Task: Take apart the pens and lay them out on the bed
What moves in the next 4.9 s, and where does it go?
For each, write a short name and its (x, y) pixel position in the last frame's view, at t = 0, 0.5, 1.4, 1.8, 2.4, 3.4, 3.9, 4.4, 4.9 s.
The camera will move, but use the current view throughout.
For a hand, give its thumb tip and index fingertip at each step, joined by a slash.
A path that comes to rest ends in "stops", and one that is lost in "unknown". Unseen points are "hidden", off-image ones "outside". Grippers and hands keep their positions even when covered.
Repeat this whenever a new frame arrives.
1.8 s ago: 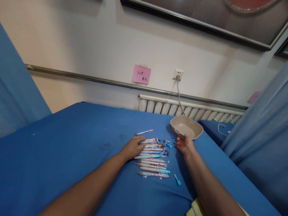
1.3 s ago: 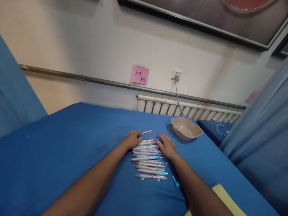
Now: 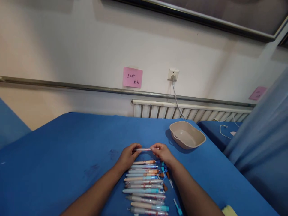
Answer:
thin white pen refill: hidden hidden hidden (140, 150) (141, 153) (148, 153) (146, 150) stops
pale pink pen grip section: hidden hidden hidden (134, 149) (135, 150) (137, 149) (140, 148) stops
peach pen with brown topper: (144, 162) (144, 162) (144, 162) (144, 162) (144, 162) (144, 162) (144, 162) (145, 155) (144, 155)
left hand: (142, 151)/(143, 148) (139, 147)/(140, 144) (137, 145)/(139, 145) (138, 149)/(139, 149) (140, 150)/(141, 150) (135, 151)/(137, 149) (141, 155)/(141, 154) (143, 156)/(142, 157) (142, 151)/(143, 148)
right hand: (151, 148)/(150, 151) (151, 148)/(151, 150) (152, 148)/(152, 149) (158, 144)/(159, 147) (151, 151)/(149, 146) (153, 155)/(155, 149) (155, 149)/(156, 147) (151, 150)/(149, 152) (150, 152)/(149, 153)

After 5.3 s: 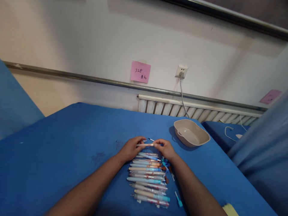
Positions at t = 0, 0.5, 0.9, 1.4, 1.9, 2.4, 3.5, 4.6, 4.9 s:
pink patterned pen: (151, 145) (151, 145) (151, 145) (151, 145) (151, 145) (151, 145) (150, 141) (149, 137) (149, 137)
peach pen with brown topper: (147, 145) (148, 143) (144, 141) (145, 146) (140, 140) (142, 146) (150, 143) (150, 140) (150, 140)
white pen with red pattern: (149, 154) (149, 154) (149, 154) (149, 154) (149, 154) (149, 154) (149, 154) (149, 147) (150, 144)
left hand: (145, 145)/(146, 139) (142, 140)/(143, 142) (141, 141)/(140, 142) (142, 147)/(142, 147) (138, 141)/(136, 142) (143, 145)/(143, 144) (146, 148)/(146, 150) (141, 144)/(145, 141) (143, 146)/(145, 144)
right hand: (154, 145)/(153, 145) (157, 143)/(155, 144) (164, 139)/(164, 140) (154, 141)/(153, 142) (154, 144)/(153, 144) (156, 150)/(157, 144) (153, 148)/(150, 145) (153, 151)/(152, 149) (153, 148)/(154, 146)

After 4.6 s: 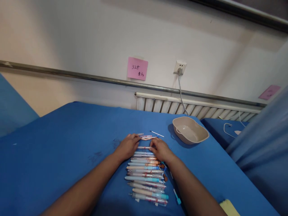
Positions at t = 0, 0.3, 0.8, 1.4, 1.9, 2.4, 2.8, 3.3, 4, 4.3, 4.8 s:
white pen with red pattern: (144, 148) (146, 144) (146, 145) (146, 146) (146, 146) (145, 145) (148, 143) (147, 144) (147, 141) stops
light blue pen: (145, 153) (145, 153) (145, 153) (145, 153) (145, 153) (145, 153) (145, 153) (145, 153) (145, 153) (145, 153) (147, 147)
right hand: (151, 149)/(151, 147) (152, 146)/(152, 144) (149, 146)/(150, 147) (150, 147)/(150, 147) (150, 147)/(150, 147) (150, 146)/(150, 146) (155, 144)/(155, 145) (152, 145)/(151, 145) (152, 146)/(150, 142) (150, 148)/(149, 145) (149, 149)/(149, 151)

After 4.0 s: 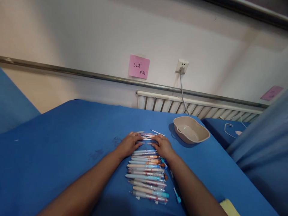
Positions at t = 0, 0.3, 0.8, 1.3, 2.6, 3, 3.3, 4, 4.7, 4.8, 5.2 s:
light blue pen: (145, 151) (145, 151) (148, 145) (147, 142) (145, 140) (147, 145) (144, 145) (143, 142) (146, 140) (146, 140) hidden
white pen with blue topper: (145, 154) (145, 154) (145, 154) (145, 154) (145, 154) (145, 154) (145, 154) (145, 154) (144, 146) stops
left hand: (142, 143)/(144, 140) (139, 140)/(141, 136) (141, 139)/(142, 138) (143, 141)/(144, 140) (141, 141)/(143, 140) (142, 146)/(142, 145) (142, 146)/(142, 146) (140, 141)/(140, 142) (143, 148)/(142, 146) (143, 147)/(142, 146) (145, 147)/(145, 143)
right hand: (153, 144)/(151, 140) (151, 147)/(150, 144) (150, 148)/(149, 149) (151, 143)/(150, 144) (154, 144)/(154, 144) (153, 147)/(152, 146) (159, 144)/(158, 143) (159, 143)/(160, 140) (150, 149)/(148, 148) (150, 148)/(148, 147) (149, 147)/(148, 147)

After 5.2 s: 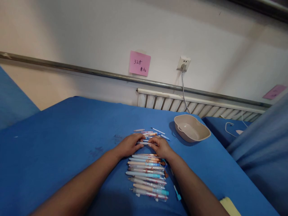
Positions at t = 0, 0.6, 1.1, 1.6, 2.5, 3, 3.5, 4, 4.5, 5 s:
cream pen with orange pattern: (146, 155) (146, 155) (146, 155) (146, 155) (146, 155) (146, 155) (146, 155) (143, 153) (145, 142) (145, 143)
left hand: (145, 145)/(145, 141) (145, 145)/(146, 136) (144, 144)/(147, 138) (142, 144)/(142, 144) (135, 144)/(136, 144) (136, 142)/(137, 141) (140, 141)/(139, 140) (142, 142)/(139, 143) (144, 144)/(144, 144) (145, 144)/(147, 137)
right hand: (149, 145)/(148, 145) (150, 146)/(148, 145) (150, 145)/(148, 145) (153, 144)/(151, 143) (151, 146)/(150, 146) (151, 145)/(149, 143) (155, 141)/(156, 139) (152, 155)/(150, 153) (150, 145)/(151, 147) (150, 145)/(152, 146)

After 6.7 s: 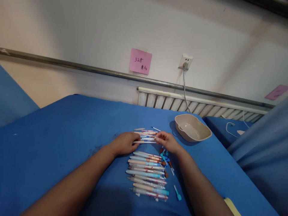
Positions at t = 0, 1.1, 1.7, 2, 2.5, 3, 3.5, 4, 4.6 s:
cream pen with orange pattern: (145, 142) (137, 140) (129, 142) (129, 142) (129, 142) (129, 142) hidden hidden hidden
pale lavender pen: (148, 154) (148, 154) (145, 157) (144, 151) (141, 152) (141, 155) (140, 154) (140, 153) (142, 150)
left hand: (138, 144)/(139, 145) (137, 141)/(138, 139) (137, 154)/(137, 154) (136, 151)/(137, 142) (137, 146)/(139, 145) (138, 151)/(140, 144) (137, 147)/(139, 144) (137, 149)/(139, 142) (135, 147)/(138, 146)
right hand: (155, 140)/(156, 141) (152, 146)/(150, 143) (151, 154)/(150, 152) (150, 150)/(149, 149) (147, 150)/(145, 150) (145, 153)/(144, 152) (145, 152)/(144, 152) (146, 151)/(145, 151) (150, 149)/(148, 148)

